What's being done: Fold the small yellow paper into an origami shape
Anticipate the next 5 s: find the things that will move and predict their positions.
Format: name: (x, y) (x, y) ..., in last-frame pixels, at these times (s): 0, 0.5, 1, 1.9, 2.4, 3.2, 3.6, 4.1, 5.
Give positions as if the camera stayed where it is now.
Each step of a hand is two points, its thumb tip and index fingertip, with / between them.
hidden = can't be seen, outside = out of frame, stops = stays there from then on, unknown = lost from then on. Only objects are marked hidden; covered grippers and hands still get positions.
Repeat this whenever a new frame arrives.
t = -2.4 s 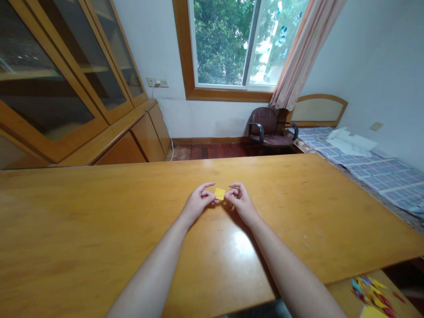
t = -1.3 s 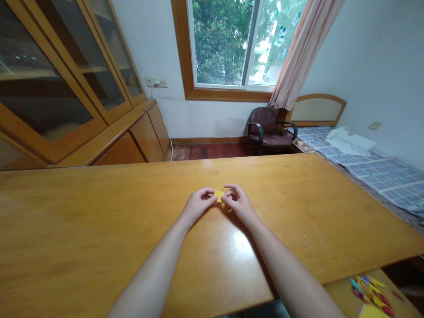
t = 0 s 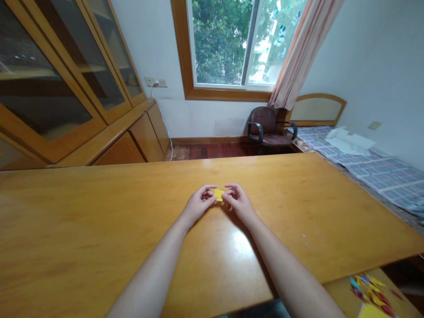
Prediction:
left hand: (216, 199)/(217, 189) (217, 199)/(218, 192) (215, 196)/(215, 190) (212, 194)/(212, 186) (214, 196)/(214, 190) (219, 202)/(219, 196) (219, 203)/(218, 200) (214, 196)/(214, 194) (216, 195)/(214, 191)
right hand: (224, 195)/(226, 188) (224, 195)/(227, 189) (223, 195)/(226, 189) (225, 193)/(224, 190) (224, 193)/(224, 193) (224, 195)/(224, 190) (223, 195)/(224, 191) (221, 200)/(221, 196) (217, 203)/(216, 203)

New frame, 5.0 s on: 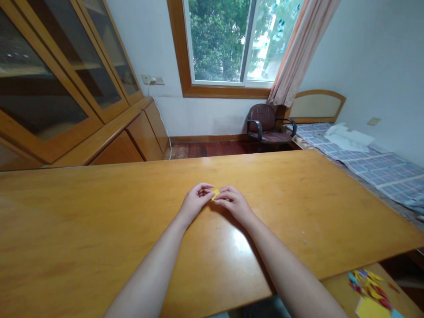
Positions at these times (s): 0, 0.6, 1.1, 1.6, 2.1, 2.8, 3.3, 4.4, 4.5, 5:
right hand: (216, 201)/(215, 201) (217, 199)/(221, 194) (217, 199)/(222, 192) (217, 199)/(221, 192) (217, 200)/(221, 191) (219, 197)/(219, 198) (219, 198)/(220, 198) (218, 198)/(222, 194) (218, 198)/(222, 194) (223, 192)/(223, 190)

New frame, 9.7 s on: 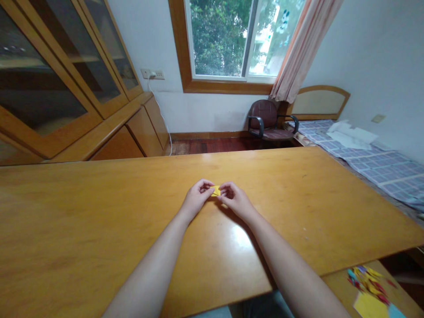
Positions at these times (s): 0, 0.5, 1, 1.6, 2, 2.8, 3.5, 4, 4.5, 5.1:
right hand: (219, 198)/(220, 191) (221, 193)/(222, 190) (220, 194)/(223, 191) (220, 193)/(223, 191) (222, 192)/(222, 190) (221, 192)/(220, 196) (221, 192)/(222, 196) (223, 189)/(221, 195) (221, 191)/(222, 196) (220, 192)/(222, 196)

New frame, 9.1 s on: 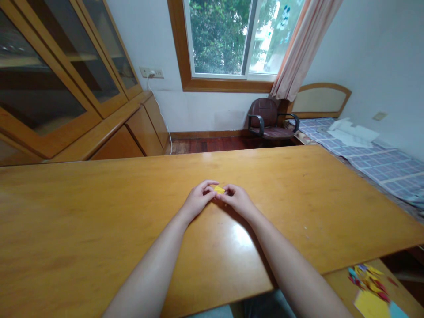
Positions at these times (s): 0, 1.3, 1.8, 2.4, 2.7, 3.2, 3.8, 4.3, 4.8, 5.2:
left hand: (216, 193)/(218, 186) (216, 191)/(215, 181) (217, 194)/(216, 180) (212, 193)/(211, 175) (216, 191)/(214, 177) stops

